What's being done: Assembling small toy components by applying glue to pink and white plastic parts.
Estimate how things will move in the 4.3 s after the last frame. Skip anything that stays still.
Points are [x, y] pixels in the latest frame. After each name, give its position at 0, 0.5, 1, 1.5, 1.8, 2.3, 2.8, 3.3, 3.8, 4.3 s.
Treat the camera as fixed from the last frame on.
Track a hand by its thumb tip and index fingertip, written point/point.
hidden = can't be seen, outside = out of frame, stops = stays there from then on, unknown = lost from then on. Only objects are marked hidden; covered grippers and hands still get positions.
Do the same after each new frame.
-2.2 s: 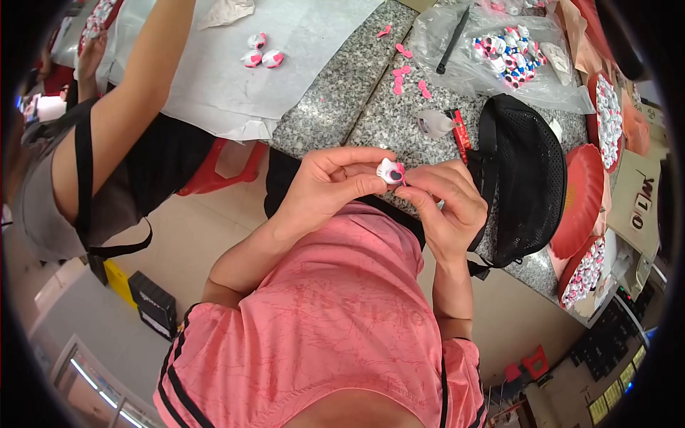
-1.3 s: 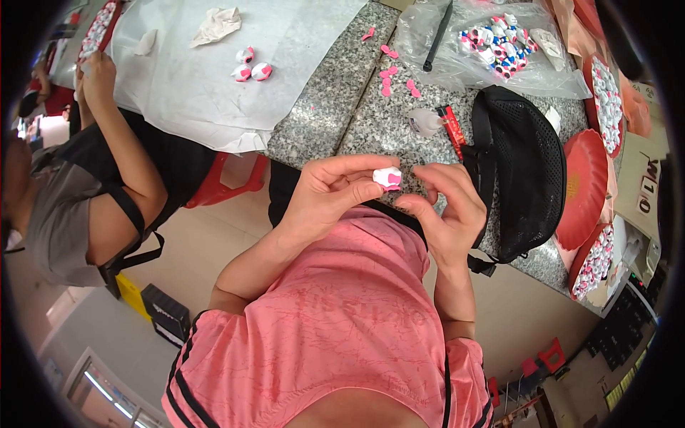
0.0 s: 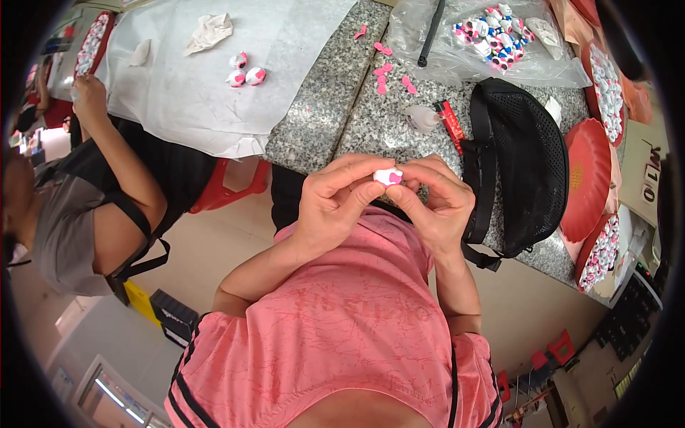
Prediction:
left hand: [383, 185]/[392, 164] [378, 189]/[389, 169] [379, 192]/[390, 170] [372, 184]/[390, 162] [368, 182]/[390, 160] [381, 191]/[394, 162] [379, 189]/[391, 163] [374, 185]/[389, 161] [374, 174]/[398, 155] [369, 177]/[394, 160]

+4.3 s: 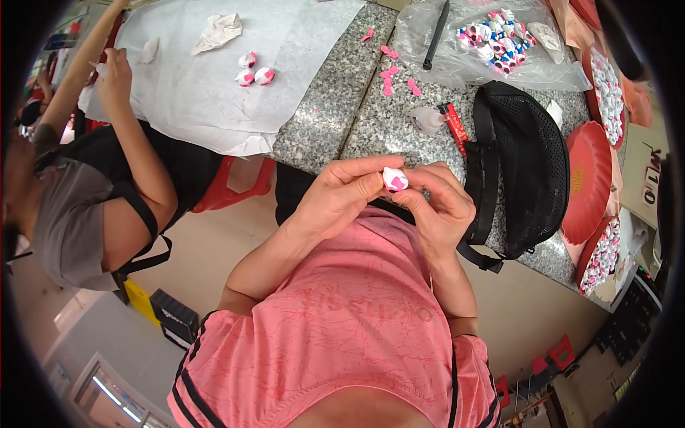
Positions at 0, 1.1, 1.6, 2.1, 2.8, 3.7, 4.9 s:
white and pink toy head: [395, 180] [393, 174] [394, 173] [391, 169] [390, 164] [384, 159] [383, 169]
left hand: [375, 176]/[399, 160] [379, 173]/[400, 152] [379, 172]/[400, 151] [377, 169]/[397, 147] [375, 168]/[394, 143] [361, 156]/[385, 144] [368, 166]/[383, 150]
right hand: [394, 194]/[407, 174] [395, 186]/[410, 173] [395, 185]/[409, 169] [391, 185]/[405, 163] [390, 180]/[403, 157] [392, 178]/[401, 157] [379, 179]/[393, 160]

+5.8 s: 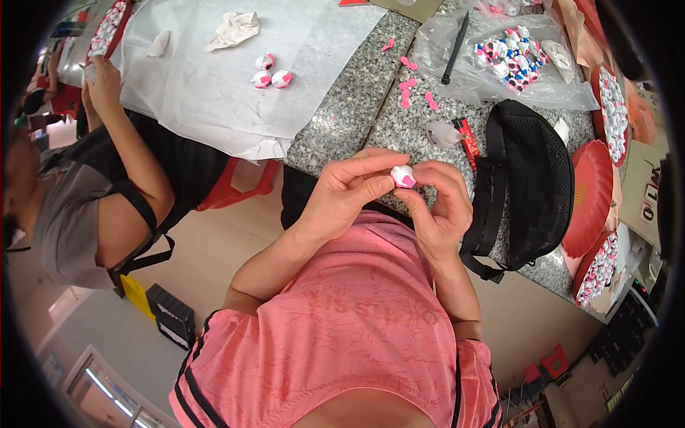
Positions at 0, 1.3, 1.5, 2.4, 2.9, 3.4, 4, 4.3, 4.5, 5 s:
white and pink toy head: [402, 177] [401, 176] [397, 176] [392, 174] [288, 108] [244, 78] stops
left hand: [390, 182]/[404, 157] [388, 168]/[409, 150] [385, 166]/[406, 146] [386, 176]/[397, 157] [299, 120]/[292, 103] [249, 93]/[239, 76] [275, 118]/[267, 102] [340, 148]/[341, 136] [330, 131]/[331, 117] outside
right hand: [399, 191]/[418, 175] [395, 189]/[416, 181] [390, 190]/[412, 182] [398, 186]/[408, 161] [391, 181]/[397, 158] [449, 188]/[450, 176] [473, 183]/[484, 169] [453, 159]/[469, 143] [447, 151]/[459, 137] [438, 153]/[451, 141]

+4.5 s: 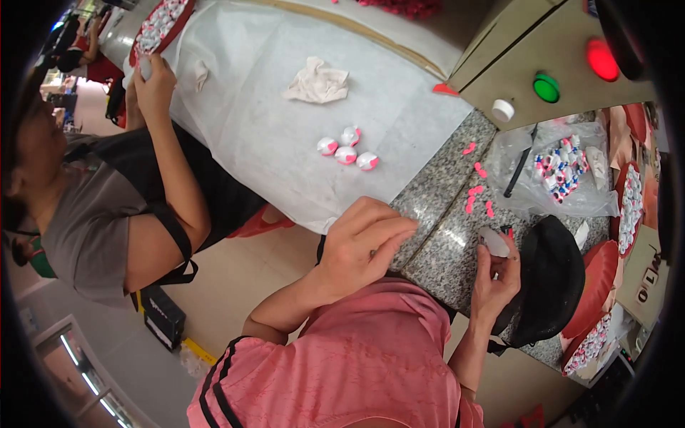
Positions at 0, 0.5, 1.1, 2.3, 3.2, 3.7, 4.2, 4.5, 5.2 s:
translucent glue bottle: [495, 242] [490, 251] [486, 248] [487, 249] [490, 250] [491, 257] [489, 253] [499, 266] [500, 310]
handful of white toy heads: hidden hidden hidden hidden hidden [426, 116] [427, 118] [421, 135] [421, 135]
white and pink toy head: hidden hidden hidden hidden hidden hidden hidden [427, 201] [442, 245]
white toy head: hidden hidden hidden hidden hidden hidden hidden [427, 222] [420, 265]
left hand: [406, 228]/[413, 219] outside [420, 2]/outside outside outside [438, 135]/[434, 109] [434, 121]/[424, 88] [422, 184]/[446, 169] [439, 246]/[456, 225]
right hand: [488, 249]/[501, 238] [481, 250]/[495, 242] [475, 252]/[492, 240] [473, 257]/[489, 248] [475, 253]/[494, 243] [474, 253]/[492, 243] [475, 251]/[489, 242] [484, 255]/[500, 241] [486, 304]/[509, 273]

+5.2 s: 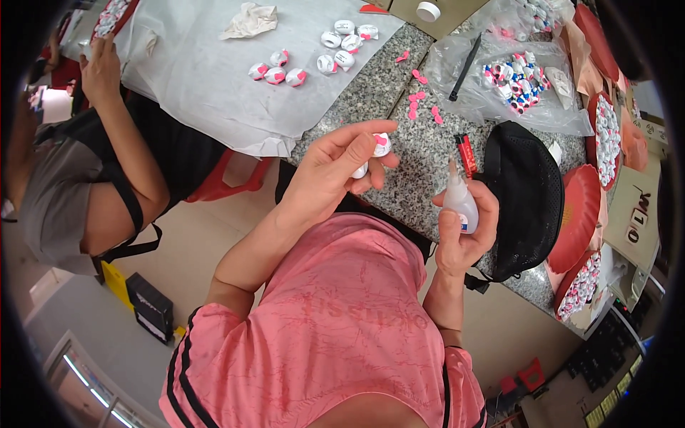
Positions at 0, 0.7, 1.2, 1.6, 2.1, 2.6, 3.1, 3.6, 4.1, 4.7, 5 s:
white and pink toy head: [380, 144] [383, 138] [389, 147] [389, 145] [390, 147] stops
left hand: [374, 142]/[394, 124] [376, 145]/[395, 124] [380, 156]/[392, 130] stops
right hand: [447, 210]/[469, 176] [447, 212]/[465, 177] [446, 220]/[462, 186] [437, 218]/[457, 186] [435, 214]/[452, 185] [437, 212]/[453, 184] [436, 212]/[453, 183] [433, 214]/[457, 183] [436, 214]/[452, 185] stops

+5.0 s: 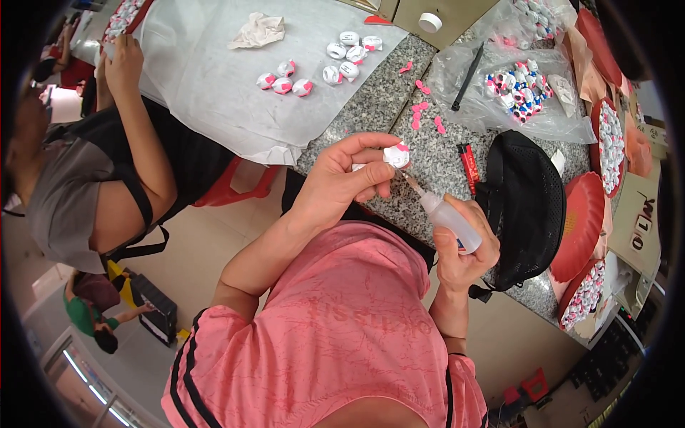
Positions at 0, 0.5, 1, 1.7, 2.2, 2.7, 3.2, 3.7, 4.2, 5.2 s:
translucent glue bottle: [448, 219] [454, 218] [435, 183] [431, 165] stops
red lighter: [469, 166] [469, 166] [469, 166] [466, 151] [485, 181] [460, 182] [466, 182] [459, 177] [457, 177] [460, 141]
white and pink toy head: [397, 155] [394, 152] [363, 167] [360, 159] [363, 162] [354, 165] [370, 166] [366, 165] stops
white toy head: [358, 167] [357, 165] hidden hidden hidden hidden [347, 194] [342, 195] stops
left hand: [389, 167]/[398, 141] [386, 166]/[393, 138] [361, 178]/[367, 149] [356, 168]/[363, 143] [360, 169]/[369, 144] [351, 174]/[360, 150] [357, 169]/[376, 150] [357, 168]/[373, 151] [356, 166]/[373, 151] [354, 163]/[369, 147]
right hand: [434, 227]/[452, 195] [442, 224]/[459, 195] [426, 184]/[444, 167] [469, 161]/[475, 147] [488, 186]/[473, 179] [477, 171]/[468, 193] [487, 170]/[470, 194] [481, 168]/[467, 192] [479, 168]/[468, 193] [444, 184]/[460, 160]

